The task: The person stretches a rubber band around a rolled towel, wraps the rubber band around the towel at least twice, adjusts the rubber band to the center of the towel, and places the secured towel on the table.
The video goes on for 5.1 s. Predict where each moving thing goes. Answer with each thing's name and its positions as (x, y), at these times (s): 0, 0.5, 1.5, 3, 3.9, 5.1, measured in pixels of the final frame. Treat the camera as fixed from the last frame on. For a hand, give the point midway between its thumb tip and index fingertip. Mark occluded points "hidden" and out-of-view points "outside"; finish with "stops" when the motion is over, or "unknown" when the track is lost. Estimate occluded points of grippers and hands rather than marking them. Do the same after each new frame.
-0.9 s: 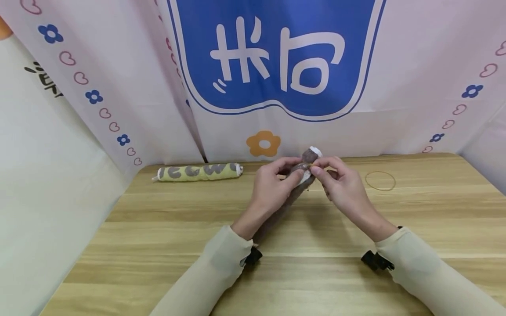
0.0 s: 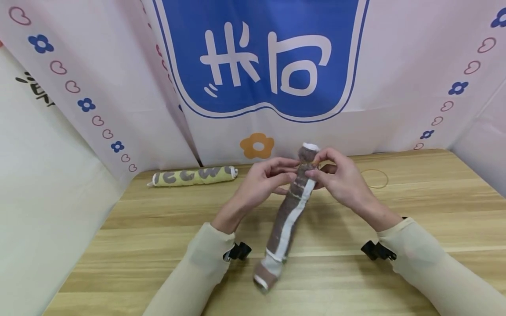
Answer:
brown rolled towel: (288, 216) (289, 228) (294, 226) (311, 228) (310, 228) (314, 216)
yellow rubber band: (308, 166) (297, 179) (289, 179) (287, 180) (291, 180) (292, 172)
left hand: (289, 169) (285, 172) (276, 166) (273, 166) (276, 170) (274, 158)
right hand: (302, 171) (290, 183) (285, 188) (283, 188) (286, 184) (290, 181)

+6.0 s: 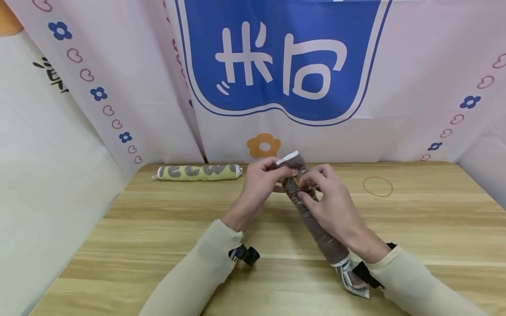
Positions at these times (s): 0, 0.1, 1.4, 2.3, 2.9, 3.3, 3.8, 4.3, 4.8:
brown rolled towel: (314, 226) (313, 225) (310, 226) (312, 225) (312, 222) (314, 225) (312, 215) stops

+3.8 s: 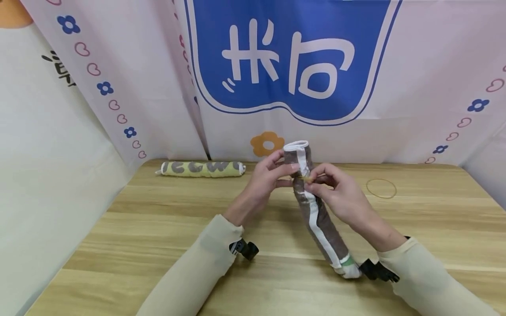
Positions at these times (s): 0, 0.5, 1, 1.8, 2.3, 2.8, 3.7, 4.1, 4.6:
yellow rubber band: (304, 181) (304, 180) (303, 182) (300, 185) (298, 189) (303, 183) (299, 185) (303, 179) (298, 187)
right hand: (300, 183) (296, 189) (301, 187) (295, 190) (302, 195) (296, 191) (298, 190) (298, 186) (298, 192)

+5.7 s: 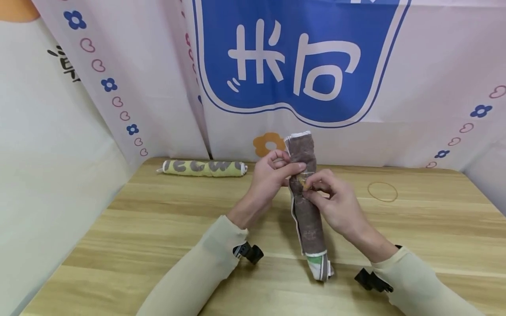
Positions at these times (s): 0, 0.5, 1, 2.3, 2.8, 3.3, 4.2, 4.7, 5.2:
brown rolled towel: (308, 211) (305, 217) (303, 207) (312, 208) (301, 211) (309, 204) (307, 204) (312, 197) (305, 197)
yellow rubber band: (302, 183) (308, 186) (311, 175) (306, 182) (310, 181) (302, 183) (300, 185) (311, 175) (302, 184)
left hand: (289, 163) (296, 171) (289, 165) (289, 160) (289, 167) (288, 165) (287, 165) (291, 160) (288, 164)

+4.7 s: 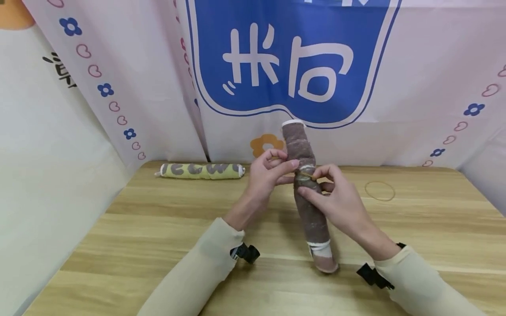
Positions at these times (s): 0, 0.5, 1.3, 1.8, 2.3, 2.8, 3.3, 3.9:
brown rolled towel: (308, 197) (301, 198) (300, 195) (299, 197) (306, 196) (301, 194) (304, 196) (292, 198)
yellow rubber band: (307, 176) (298, 185) (302, 179) (299, 183) (306, 174) (296, 184) (305, 174) (296, 183)

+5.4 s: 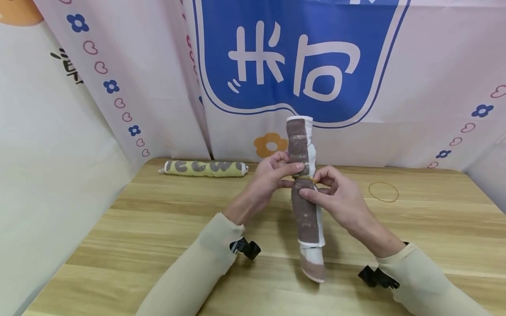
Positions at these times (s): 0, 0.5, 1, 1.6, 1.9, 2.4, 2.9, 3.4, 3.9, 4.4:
brown rolled towel: (305, 195) (303, 190) (306, 191) (302, 188) (312, 182) (304, 185) (308, 180) (300, 191) (302, 183) (304, 181)
right hand: (301, 187) (301, 188) (301, 187) (298, 188) (305, 183) (299, 186) (306, 183) (301, 188) (305, 173) (296, 180)

